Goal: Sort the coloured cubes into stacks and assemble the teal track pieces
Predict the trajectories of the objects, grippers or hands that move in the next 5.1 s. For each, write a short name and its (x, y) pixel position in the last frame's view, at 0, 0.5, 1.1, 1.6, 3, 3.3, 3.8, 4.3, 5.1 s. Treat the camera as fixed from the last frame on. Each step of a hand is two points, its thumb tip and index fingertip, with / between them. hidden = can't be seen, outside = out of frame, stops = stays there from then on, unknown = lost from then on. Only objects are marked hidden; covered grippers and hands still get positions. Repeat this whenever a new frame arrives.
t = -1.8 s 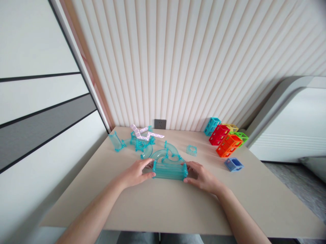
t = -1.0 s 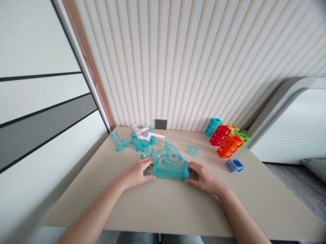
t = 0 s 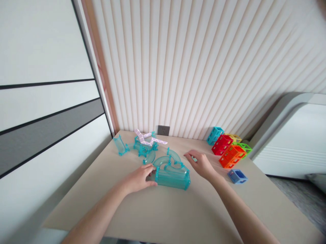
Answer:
straight teal track piece: hidden hidden (149, 137) (153, 134) (193, 142) (178, 165) (173, 169) (175, 172) (174, 173)
left hand: (157, 184)/(156, 175) (155, 185)/(155, 175) (156, 185)/(156, 175) (156, 184)/(156, 175) (151, 173)/(150, 167) (150, 174)/(150, 158) (156, 174)/(156, 160) (158, 175)/(159, 162) (158, 176)/(159, 163)
right hand: (185, 154)/(184, 158) (155, 148)/(155, 139) (159, 146)/(158, 143) (162, 145)/(161, 143) (201, 148)/(197, 144) (192, 163)/(186, 162) (189, 171)/(183, 164) (188, 182)/(188, 166) (186, 182)/(184, 169)

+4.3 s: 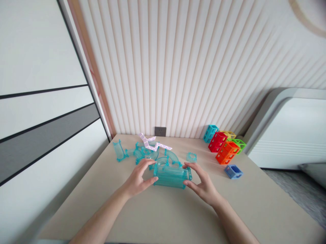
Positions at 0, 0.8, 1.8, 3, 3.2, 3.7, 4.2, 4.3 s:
left hand: (156, 176)/(156, 164) (156, 178)/(156, 165) (155, 178)/(156, 160) (154, 177)/(155, 160) (154, 177)/(155, 160) (154, 178)/(155, 159) (154, 184)/(156, 162) (154, 184)/(156, 162)
right hand: (185, 181)/(184, 165) (183, 181)/(181, 169) (185, 180)/(182, 166) (185, 183)/(183, 165) (185, 182)/(183, 165) (184, 185)/(184, 162) (185, 189)/(182, 170) (185, 189)/(183, 176)

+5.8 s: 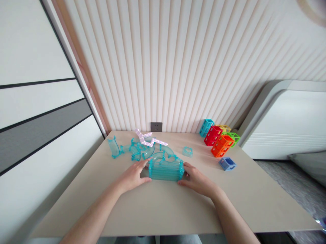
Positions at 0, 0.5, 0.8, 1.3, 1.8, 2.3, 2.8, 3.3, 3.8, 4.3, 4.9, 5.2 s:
left hand: (149, 179)/(151, 158) (149, 179)/(151, 159) (149, 178)/(151, 158) (149, 179)/(151, 159) (150, 177)/(151, 159) (150, 177)/(151, 161) (150, 174)/(152, 162) (151, 176)/(152, 164) (151, 174)/(152, 166) (151, 174)/(152, 165) (150, 171)/(151, 162) (149, 171)/(151, 162)
right hand: (180, 183)/(181, 178) (180, 182)/(182, 177) (180, 182)/(182, 177) (181, 182)/(183, 176) (180, 180)/(183, 176) (180, 179)/(183, 176) (181, 180)/(183, 176) (180, 180)/(183, 176) (181, 180)/(183, 176) (180, 181)/(183, 176) (181, 174)/(180, 166) (181, 175)/(180, 166)

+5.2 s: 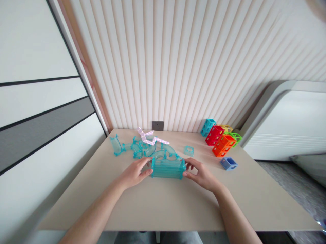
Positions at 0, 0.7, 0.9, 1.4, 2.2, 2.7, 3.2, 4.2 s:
stack of straight teal track pieces: (168, 169) (168, 169) (168, 169) (168, 169) (168, 169) (168, 169) (168, 169) (177, 161)
straight teal track piece: (169, 164) (169, 164) (168, 164) (169, 164) (169, 164) (169, 164) (169, 164) (177, 157)
left hand: (151, 169)/(153, 160) (152, 171)/(154, 160) (153, 171)/(153, 161) (152, 171)/(153, 161) (153, 172)/(154, 162) (153, 176)/(153, 164) (153, 176)/(154, 165) (162, 169)/(160, 162)
right hand: (183, 173)/(182, 164) (184, 173)/(182, 162) (184, 173)/(181, 162) (184, 172)/(181, 162) (182, 175)/(184, 172) (183, 177)/(186, 174) (183, 179)/(186, 175) (192, 172)/(192, 168)

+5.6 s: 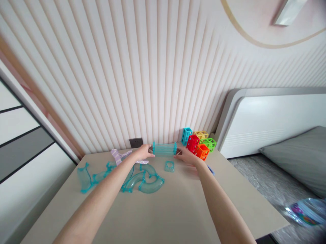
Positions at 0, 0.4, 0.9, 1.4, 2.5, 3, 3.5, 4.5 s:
stack of straight teal track pieces: (165, 149) (165, 149) (165, 147) (169, 144) (171, 141) stops
straight teal track piece: (165, 146) (165, 146) (165, 144) (169, 142) (171, 138) (172, 138) (172, 138) hidden
left hand: (156, 158)/(155, 151) (158, 157)/(156, 151) (159, 155)/(157, 150) (163, 152)/(161, 148) (164, 146)/(162, 143) (163, 146)/(162, 144) (163, 146)/(161, 144) (118, 185)/(123, 182)
right hand: (175, 157)/(174, 154) (174, 156)/(173, 153) (174, 152)/(174, 150) (175, 152)/(176, 151) (175, 166)/(172, 166) (175, 166)/(172, 166) (175, 166)/(172, 166) (170, 170)/(169, 162)

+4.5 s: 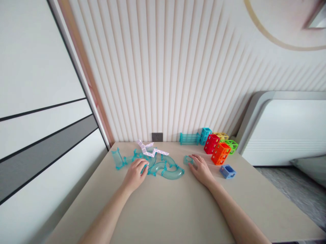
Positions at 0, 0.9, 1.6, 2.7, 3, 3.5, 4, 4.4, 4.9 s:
curved teal track piece: (157, 166) (159, 170) (160, 171) (165, 182) stops
curved teal track piece: (173, 175) (175, 178) (176, 173) (178, 166) (178, 167) (185, 163) (173, 165) (165, 182) (164, 170)
left hand: (147, 166)/(150, 165) (155, 182)/(156, 178) (153, 181)/(155, 180) (156, 189)/(162, 182) (157, 189)/(162, 182) (158, 189)/(163, 181) (161, 178)/(162, 166) (157, 172)/(165, 171) (156, 171)/(152, 165)
right hand: (191, 163)/(189, 156) (175, 181)/(172, 176) (180, 175)/(176, 172) (181, 171)/(177, 166) (178, 172)/(174, 166) (184, 169)/(181, 160) (178, 169)/(166, 161) (171, 190)/(160, 180) (175, 175)/(170, 164)

